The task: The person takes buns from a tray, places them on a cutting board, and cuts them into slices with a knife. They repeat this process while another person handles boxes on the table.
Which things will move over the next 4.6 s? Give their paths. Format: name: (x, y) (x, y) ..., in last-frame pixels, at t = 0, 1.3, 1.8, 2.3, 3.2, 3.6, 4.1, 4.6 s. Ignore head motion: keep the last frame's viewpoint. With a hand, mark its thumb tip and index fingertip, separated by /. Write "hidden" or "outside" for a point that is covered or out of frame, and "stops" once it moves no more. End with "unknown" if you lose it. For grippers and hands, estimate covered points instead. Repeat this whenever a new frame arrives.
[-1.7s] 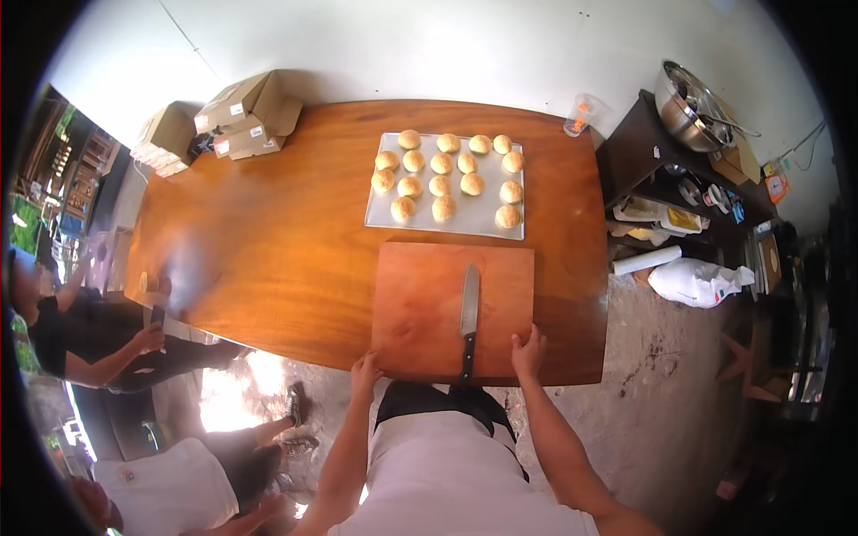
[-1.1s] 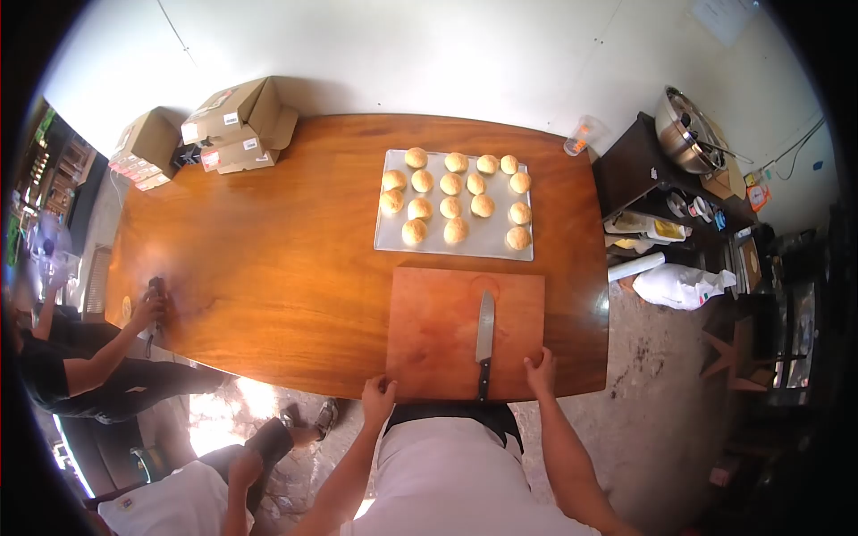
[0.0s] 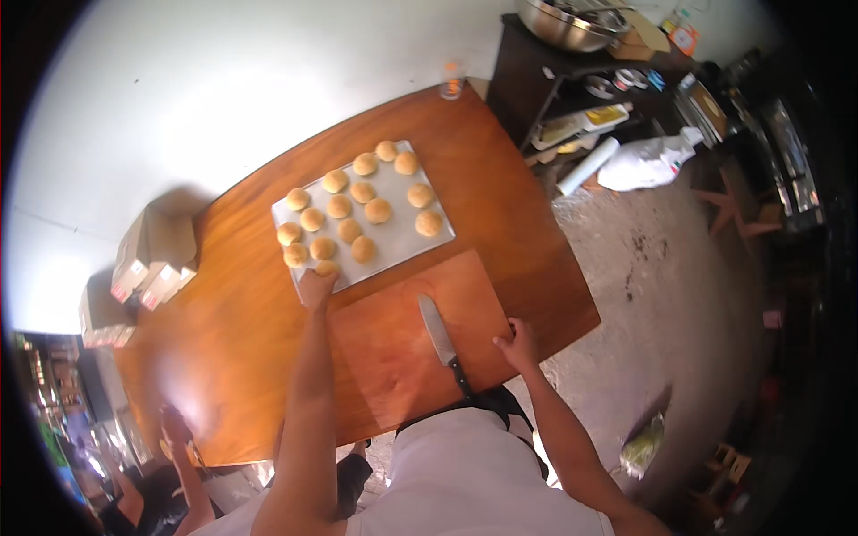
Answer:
black-handled kitchen knife: (444, 343) (493, 361) (482, 371) stops
round golden bun: (326, 271) (472, 349) stops
left hand: (336, 273)/(317, 273) (474, 359)/(470, 335) (469, 353)/(466, 336) stops
right hand: (495, 340)/(508, 320) (496, 394)/(504, 391) (487, 397)/(496, 397) (489, 403)/(497, 402) stops

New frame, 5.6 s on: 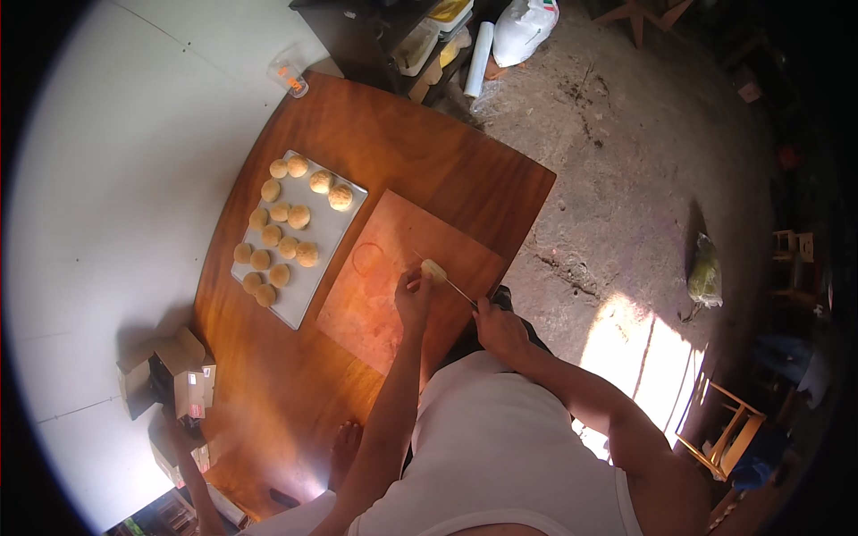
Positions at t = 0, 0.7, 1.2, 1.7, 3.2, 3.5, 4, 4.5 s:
black-handled kitchen knife: (460, 292) (462, 293) (462, 293) (462, 293) (455, 285) (464, 292) (435, 266) (446, 276)
right hand: (476, 314)/(485, 311) (477, 313)/(486, 309) (476, 313)/(485, 309) (476, 311)/(484, 307) (473, 303)/(479, 301) (483, 314)/(489, 310) (453, 286)/(455, 282) (463, 295)/(467, 292)

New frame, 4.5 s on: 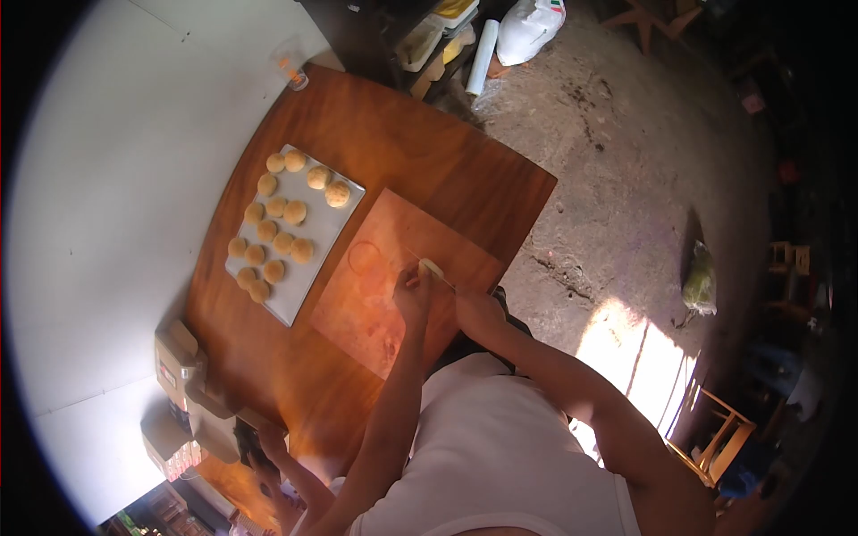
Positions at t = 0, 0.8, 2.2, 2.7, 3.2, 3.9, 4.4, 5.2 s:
black-handled kitchen knife: (442, 279) (459, 293) (456, 292) (448, 283) (451, 285) (460, 296) stops
left hand: (424, 270)/(416, 266) (425, 267)/(415, 264) (421, 268)/(415, 265) (423, 269)/(415, 266) (423, 273)/(415, 269) (423, 276)/(417, 273) (422, 277)/(415, 272) (413, 285)/(405, 284)
right hand: (459, 298)/(463, 295) (475, 314)/(483, 311) (470, 308)/(475, 305) (466, 303)/(474, 299) (467, 300)/(475, 295) (477, 317)/(487, 316) stops

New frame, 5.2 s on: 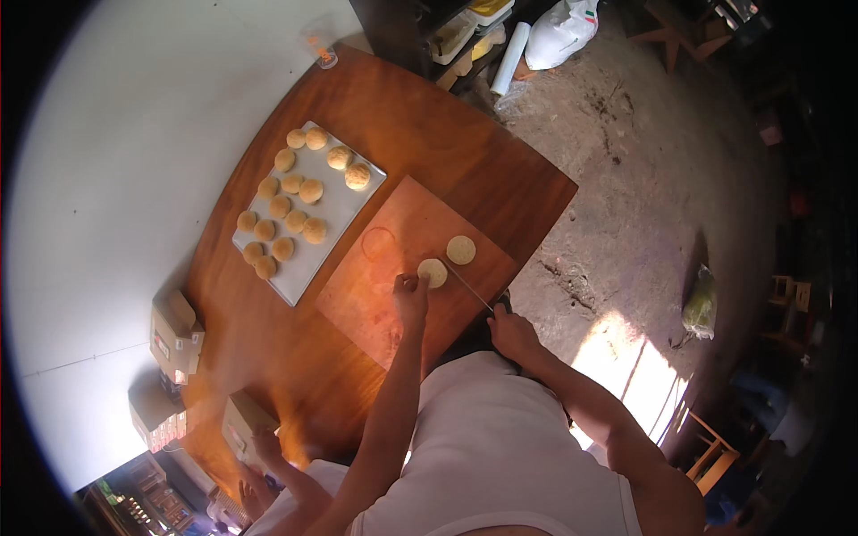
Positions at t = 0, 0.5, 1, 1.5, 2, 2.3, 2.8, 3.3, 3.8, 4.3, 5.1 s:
black-handled kitchen knife: (476, 293) (481, 293) (480, 292) (479, 295) (476, 299) (476, 297) (476, 296) (472, 291) (445, 260) (471, 288) (466, 281)
left hand: (426, 276)/(418, 275) (432, 264)/(430, 265) (433, 263)/(423, 253) (437, 269)/(428, 256) stops
right hand: (491, 321)/(501, 316) (493, 321)/(503, 318) (493, 320)/(503, 318) (492, 322)/(502, 319) (489, 323)/(500, 321) (488, 322)/(500, 320) (487, 322)/(499, 319) (486, 316)/(496, 314) (457, 279)/(463, 276) (486, 316)/(494, 310) (480, 302)/(487, 299)

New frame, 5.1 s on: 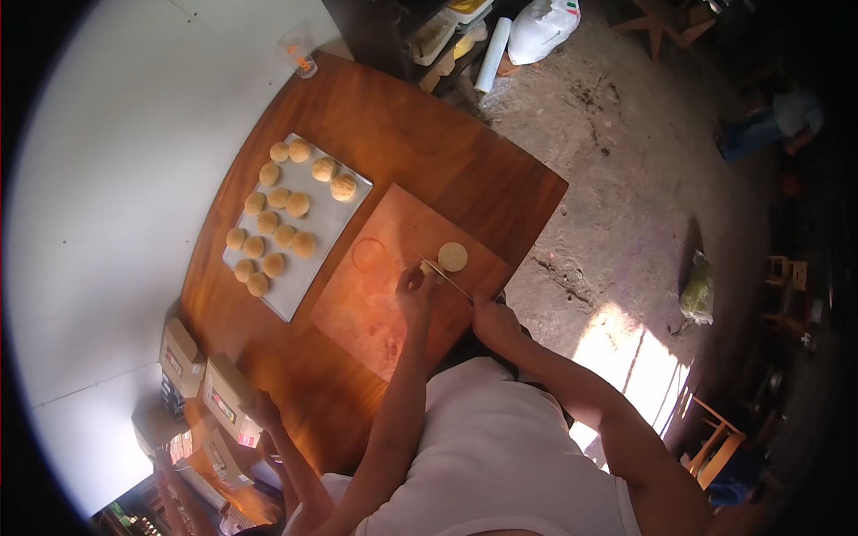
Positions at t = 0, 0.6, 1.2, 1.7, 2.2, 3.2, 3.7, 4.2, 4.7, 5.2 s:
black-handled kitchen knife: (459, 288) (465, 292) (445, 276) (458, 288) (464, 292) (454, 287) (484, 305) (493, 312) (501, 288) (501, 281)
round golden bun: (429, 271) (430, 271) (428, 270) (428, 270) (428, 271) (428, 272) (426, 274) (419, 284) (405, 245) (411, 235)
left hand: (432, 272)/(422, 263) (431, 272)/(423, 263) (429, 271)/(420, 263) (431, 272)/(421, 264) (429, 271)/(421, 263) (430, 275)/(421, 266) (428, 275)/(417, 264) (419, 282)/(405, 275) (405, 243)/(397, 233) (405, 248)/(403, 225)
right hand: (474, 309)/(481, 304) (483, 313)/(491, 310) (461, 294)/(464, 290) (478, 308)/(481, 302) (481, 313)/(488, 308) (471, 307)/(475, 303) (503, 325)/(511, 321) (515, 335)/(523, 328) (518, 318)/(527, 314) (515, 312)/(525, 307)

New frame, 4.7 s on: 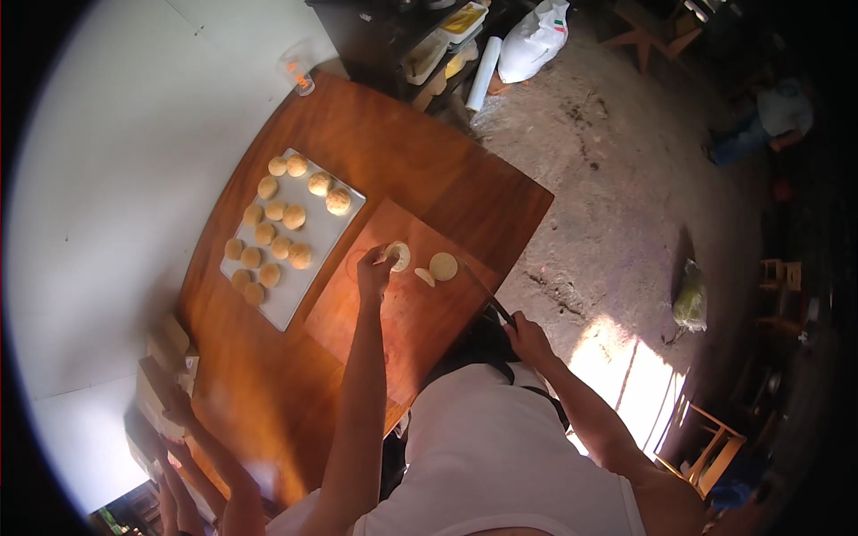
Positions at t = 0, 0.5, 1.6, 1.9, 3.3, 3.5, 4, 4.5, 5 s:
black-handled kitchen knife: (489, 296) (490, 290) (486, 283) (484, 277) (485, 272) (486, 269) (484, 272) (480, 271) (477, 272)
round golden bun: (397, 256) (402, 247) (402, 249) (402, 249) (406, 240) stops
round bun slice: (444, 267) (444, 267) (444, 267) (444, 267) (444, 267) (444, 267) (423, 262) stops
round bun slice: (425, 277) (425, 277) (379, 244) (383, 236) (386, 225) stops
left hand: (396, 254)/(389, 245) (397, 259)/(395, 237) (373, 244)/(369, 247) (376, 236)/(372, 240) (421, 257)/(406, 261) (449, 270)/(428, 266) (423, 264)/(414, 259) (369, 241)/(361, 234) (372, 244)/(373, 239)
right hand: (506, 325)/(516, 322) (504, 319)/(513, 315) (501, 308)/(510, 303) (499, 304)/(508, 299) (501, 297)/(510, 294) (500, 296)/(509, 291) (496, 298)/(505, 293) stops

